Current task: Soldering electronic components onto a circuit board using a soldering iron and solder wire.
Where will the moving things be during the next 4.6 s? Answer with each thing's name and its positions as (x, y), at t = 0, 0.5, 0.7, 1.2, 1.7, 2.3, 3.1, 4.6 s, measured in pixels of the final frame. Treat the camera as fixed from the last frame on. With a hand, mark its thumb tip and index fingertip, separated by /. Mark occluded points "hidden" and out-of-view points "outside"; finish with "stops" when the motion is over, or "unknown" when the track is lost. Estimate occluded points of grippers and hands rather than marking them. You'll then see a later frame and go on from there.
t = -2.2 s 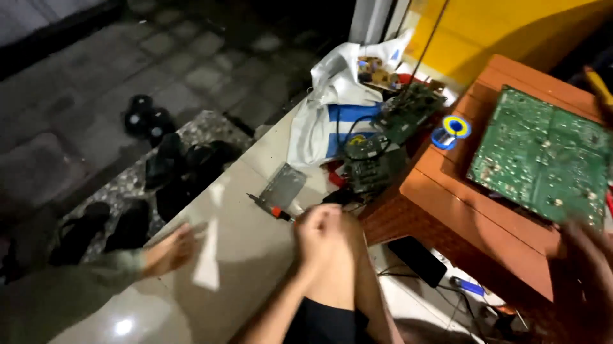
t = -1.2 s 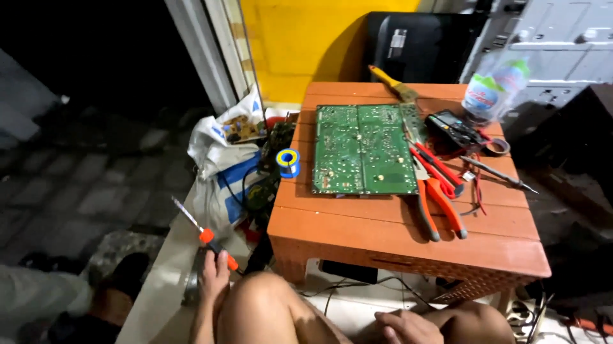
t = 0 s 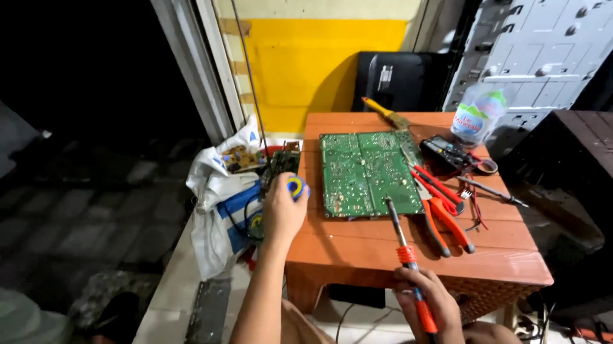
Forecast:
orange and black soldering iron: (406, 255) (419, 215) (418, 224) (413, 234) (408, 226) (398, 242) stops
blue and yellow solder spool: (297, 188) (377, 259) (382, 268) (384, 302) (322, 232) stops
left hand: (305, 187)/(294, 178) (384, 268)/(379, 227) (384, 279)/(387, 250) (393, 295)/(396, 276) (329, 219)/(329, 216) (332, 217)/(332, 220) stops
right hand: (403, 293)/(400, 270) (400, 251)/(404, 238) (405, 252)/(405, 244) (402, 260)/(404, 256) (417, 257)/(409, 238) (419, 258)/(409, 250) stops

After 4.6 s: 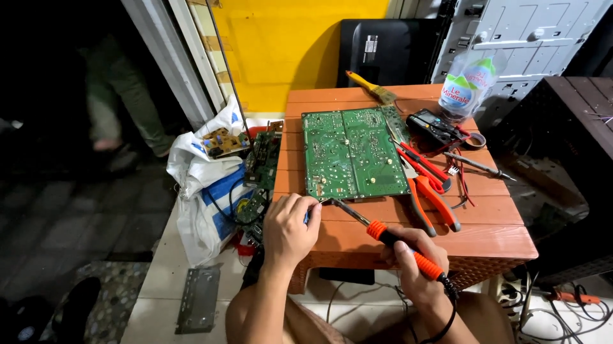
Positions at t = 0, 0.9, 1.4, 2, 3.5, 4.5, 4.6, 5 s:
orange and black soldering iron: (376, 230) (378, 229) (383, 220) stops
right hand: (399, 242)/(390, 232) (403, 238)/(392, 230) (413, 225)/(396, 222) (415, 222)/(397, 220) (412, 227)/(396, 223) stops

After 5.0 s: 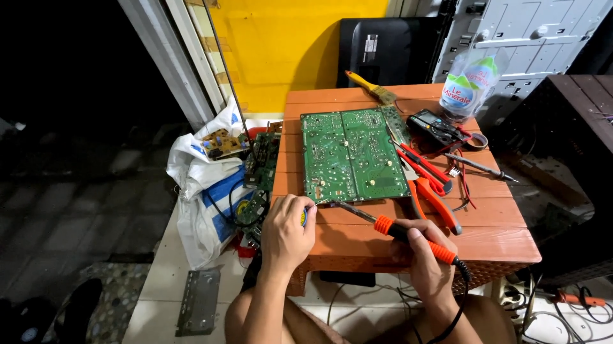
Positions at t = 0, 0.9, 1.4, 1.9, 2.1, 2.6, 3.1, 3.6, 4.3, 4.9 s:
blue and yellow solder spool: (305, 217) (306, 217) (309, 217) (301, 218) (298, 216) (307, 221) (303, 219) (313, 211) (319, 205) (321, 205)
left hand: (312, 206)/(311, 207) (314, 207)/(312, 209) (316, 208)/(314, 209) (312, 203)/(306, 202) (309, 204)/(304, 199) (309, 209)/(309, 206) (306, 209)/(306, 209) (315, 203)/(313, 206) (320, 198)/(319, 196) (322, 197)/(321, 197)

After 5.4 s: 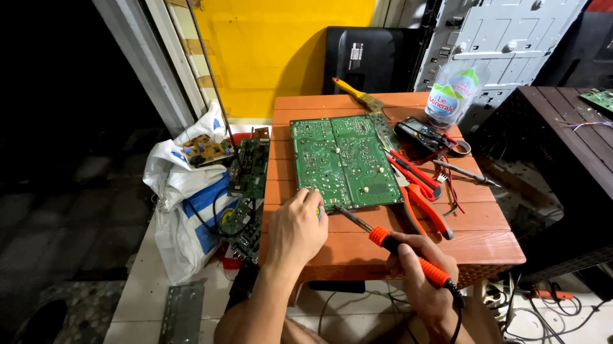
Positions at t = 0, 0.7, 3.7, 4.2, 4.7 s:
blue and yellow solder spool: (319, 212) (322, 211) hidden hidden (307, 221)
right hand: (405, 245)/(393, 238) (403, 245)/(391, 238) outside outside (532, 272)/(500, 228)

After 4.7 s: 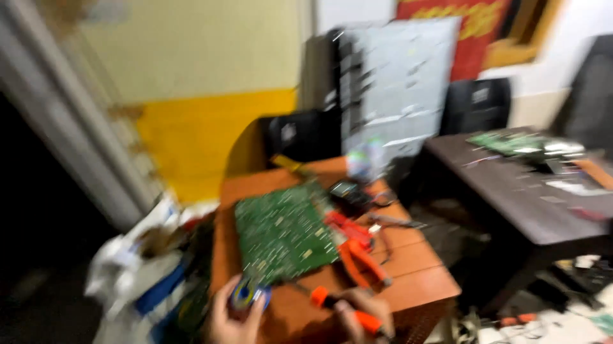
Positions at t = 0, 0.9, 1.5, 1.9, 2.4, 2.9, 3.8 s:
blue and yellow solder spool: (248, 297) (250, 280) (254, 281) (256, 283) stops
left hand: (263, 295)/(241, 280) (254, 285)/(242, 263) (258, 287)/(245, 263) (261, 286)/(246, 264) (265, 285)/(249, 263) stops
right hand: (443, 301)/(411, 266) (339, 307)/(331, 302) (338, 312)/(330, 303) (337, 313)/(329, 303) (339, 306)/(330, 297) stops

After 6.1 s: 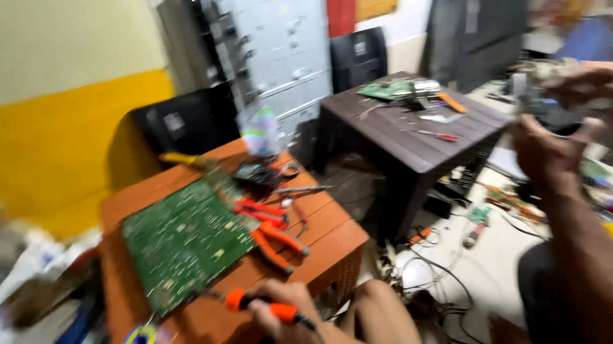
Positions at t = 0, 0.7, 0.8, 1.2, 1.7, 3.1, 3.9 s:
orange and black soldering iron: (236, 300) (233, 310) (231, 310) (230, 309) (226, 311) (202, 243) (239, 269)
blue and yellow solder spool: (144, 336) outside outside (124, 340) (118, 335) (127, 331) (127, 331)
left hand: (183, 303)/(158, 316) (145, 342)/outside (147, 337)/outside (148, 335)/(103, 338) (133, 341)/(85, 336) (189, 304)/(174, 298) (198, 310)/(197, 321)
right hand: (252, 304)/(245, 302) (256, 307)/(248, 301) (256, 308)/(246, 301) (253, 305)/(243, 301) (251, 307)/(240, 302) (214, 274)/(196, 252) (256, 296)/(242, 278)

